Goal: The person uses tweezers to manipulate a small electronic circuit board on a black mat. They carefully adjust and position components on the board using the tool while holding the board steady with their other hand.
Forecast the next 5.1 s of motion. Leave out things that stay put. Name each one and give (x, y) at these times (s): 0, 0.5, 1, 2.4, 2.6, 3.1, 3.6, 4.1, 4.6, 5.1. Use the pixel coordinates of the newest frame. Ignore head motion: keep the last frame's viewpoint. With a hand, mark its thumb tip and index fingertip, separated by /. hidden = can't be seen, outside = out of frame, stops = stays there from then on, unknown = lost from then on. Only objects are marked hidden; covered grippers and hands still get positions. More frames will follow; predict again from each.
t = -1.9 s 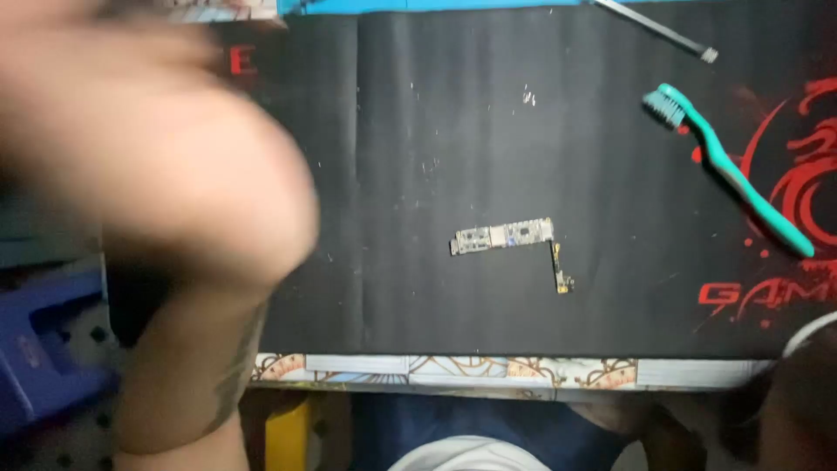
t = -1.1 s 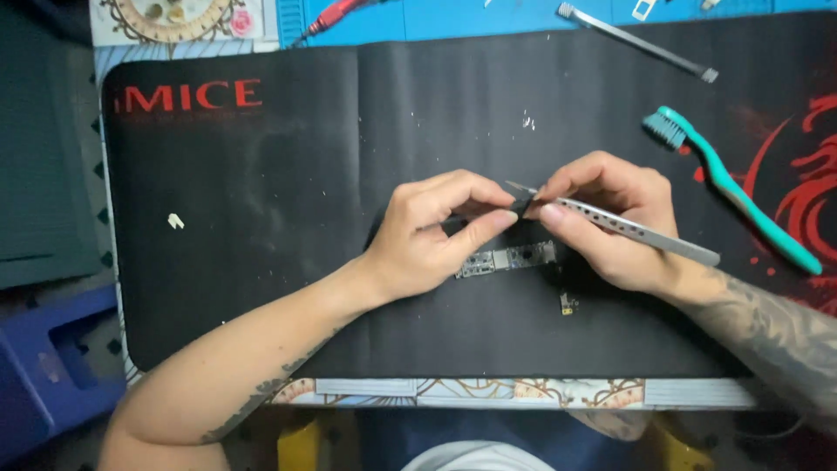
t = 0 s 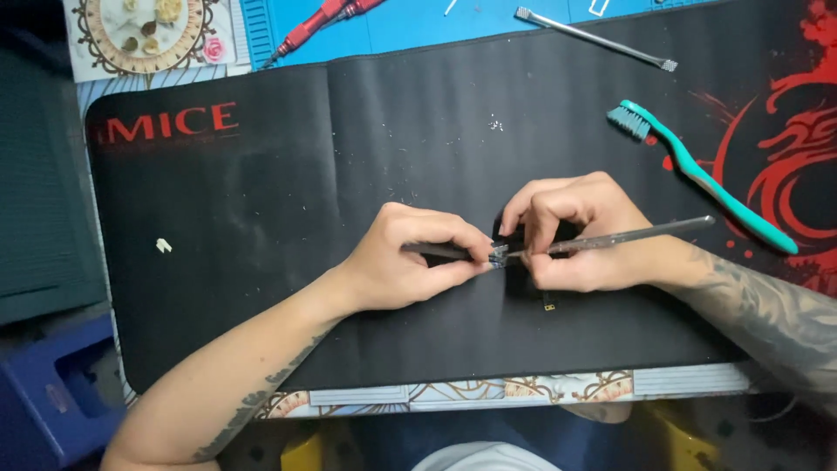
silver perforated tweezers: (608, 239) (603, 248) (592, 261) (591, 272) (593, 273) (590, 263) (588, 269) (596, 255) (599, 254) (600, 263)
left hand: (479, 261)/(486, 262) (467, 260)/(465, 266) (466, 258)/(465, 267) (464, 262)/(463, 268) (464, 263)/(463, 269) (465, 264)/(463, 269) (465, 263)/(463, 268) (465, 256)/(467, 257) stops
right hand: (520, 257)/(539, 261) (519, 262)/(535, 270) (514, 264)/(535, 277) (512, 272)/(536, 288) (514, 271)/(537, 288) (515, 270)/(535, 288) (515, 272)/(536, 288) (514, 263)/(534, 277) stops

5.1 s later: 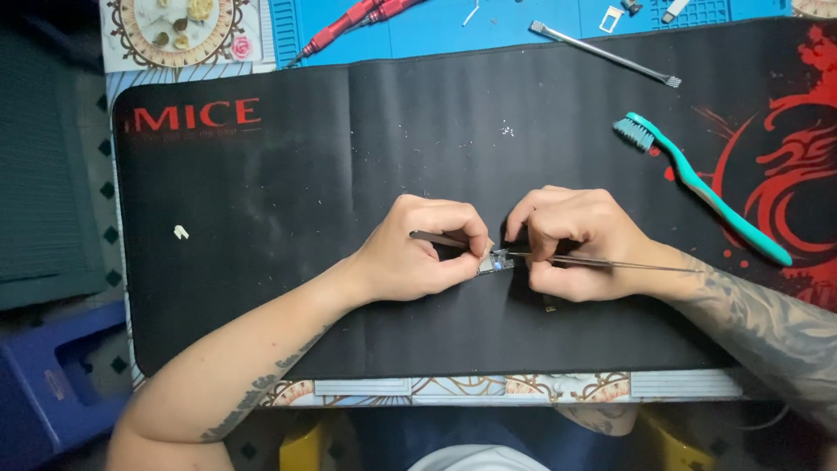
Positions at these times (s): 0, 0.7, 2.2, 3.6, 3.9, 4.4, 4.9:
silver perforated tweezers: (603, 263) (603, 264) (609, 269) (606, 274) (627, 227) (625, 237) (620, 255)
thin dark metal tool: (450, 242) (452, 243) (450, 244) (451, 245) (454, 262) (463, 271) (465, 271)
left hand: (476, 252)/(478, 257) (476, 253)/(478, 257) (477, 255)/(479, 256) (475, 255)/(477, 259) (486, 264)/(486, 273) (490, 267)/(497, 279) (490, 266)/(496, 278)
right hand: (525, 259)/(543, 275) (530, 258)/(546, 272) (535, 257)/(552, 274) (536, 260)/(551, 275) (534, 254)/(552, 256) (539, 273)/(559, 275) (531, 269)/(558, 276)

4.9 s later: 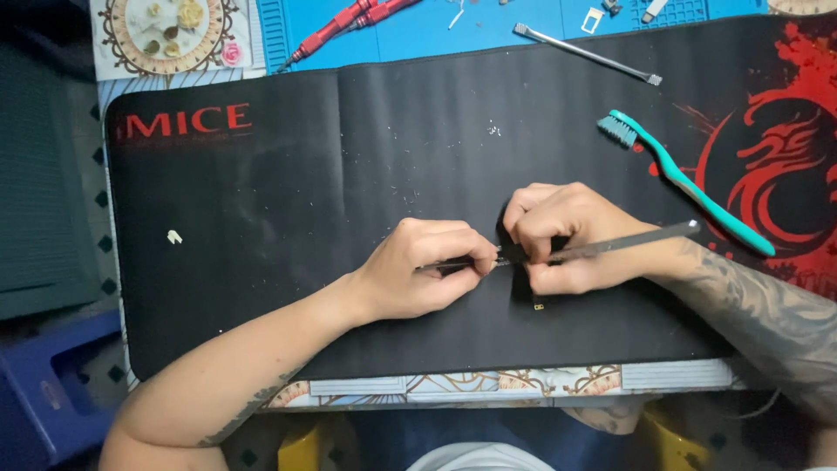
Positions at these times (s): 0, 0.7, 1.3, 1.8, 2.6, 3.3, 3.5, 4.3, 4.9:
small L-shaped circuit board: (498, 258) hidden hidden hidden hidden (495, 265) (492, 268) (490, 267) (480, 268)
silver perforated tweezers: (604, 246) (599, 265) (600, 268) (599, 269) (608, 256) (540, 257) (551, 253) (551, 225) (566, 198)
thin dark metal tool: (454, 266) (453, 264) (453, 264) (453, 266) (453, 264) (450, 270) (447, 272) stops
left hand: (479, 261)/(484, 272) (477, 261)/(482, 272) (477, 261)/(483, 272) (477, 262)/(482, 273) (478, 261)/(483, 272) (468, 271)/(473, 283) (465, 271)/(472, 285) (471, 273)/(476, 282) (465, 268)/(469, 279)
right hand: (519, 263)/(545, 268) (518, 264)/(549, 273) (517, 267)/(545, 275) (512, 266)/(542, 276) (509, 259)/(527, 266) (502, 284)/(489, 237) (509, 301)/(492, 227) (495, 264)/(497, 209) (533, 180)/(506, 175)

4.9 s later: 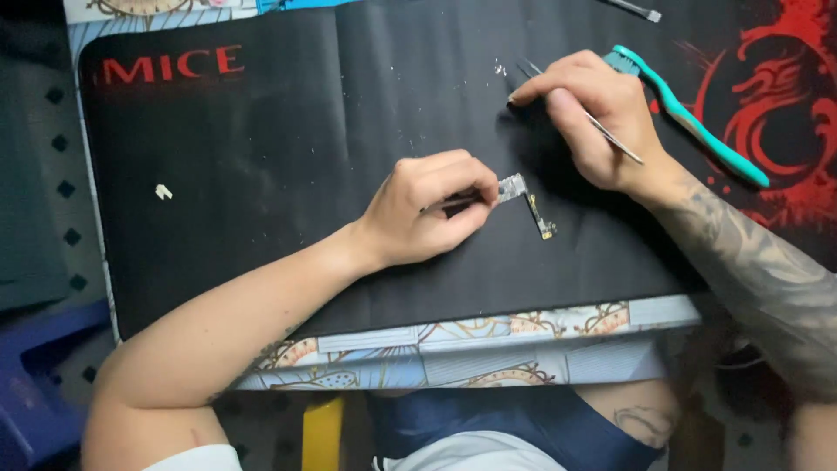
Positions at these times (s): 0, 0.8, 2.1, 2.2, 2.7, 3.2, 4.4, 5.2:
small L-shaped circuit board: (498, 192) (504, 162) (483, 175) (482, 175) (481, 176) (484, 177) (496, 174) (497, 178)
silver perforated tweezers: (583, 114) (636, 141) (580, 200) (579, 201) (575, 209) (580, 207) (609, 188) (606, 194)
thin dark metal tool: (458, 203) (444, 180) (433, 179) (434, 179) (434, 177) (435, 177) (446, 197) (448, 200)
left hand: (481, 196)/(488, 202) (482, 173)/(484, 173) (458, 179)/(464, 183) (458, 179)/(464, 183) (458, 180)/(464, 181) (457, 181)/(463, 183) (471, 195)/(471, 204) (473, 200)/(474, 208)
right hand: (551, 94)/(518, 99) (552, 150)/(550, 142) (506, 185)/(524, 196) (507, 187)/(525, 197) (506, 190)/(530, 195) (508, 190)/(531, 200) (525, 195)/(566, 196) (524, 202)/(569, 203)

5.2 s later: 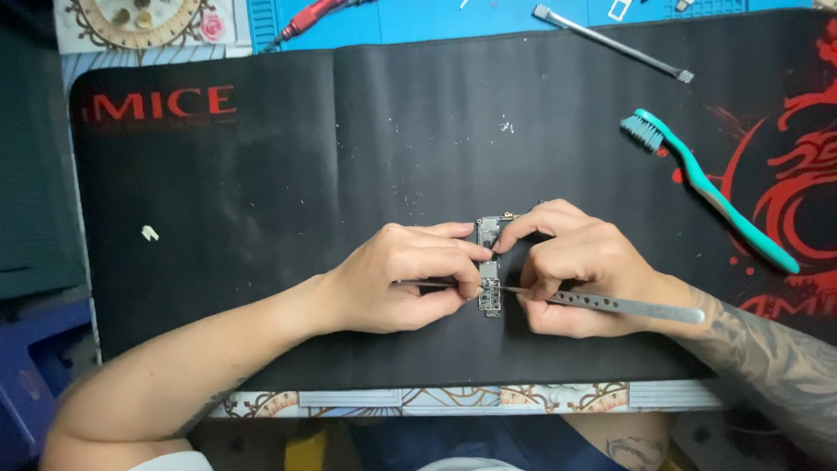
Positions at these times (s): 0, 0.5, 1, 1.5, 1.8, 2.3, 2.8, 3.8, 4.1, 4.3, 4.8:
right hand: (515, 296)/(563, 304) (516, 299)/(561, 310) (516, 298)/(562, 306) (519, 298)/(563, 308) (521, 296)/(564, 305) (520, 298)/(564, 308) (521, 302)/(563, 309) (523, 297)/(545, 314) stops

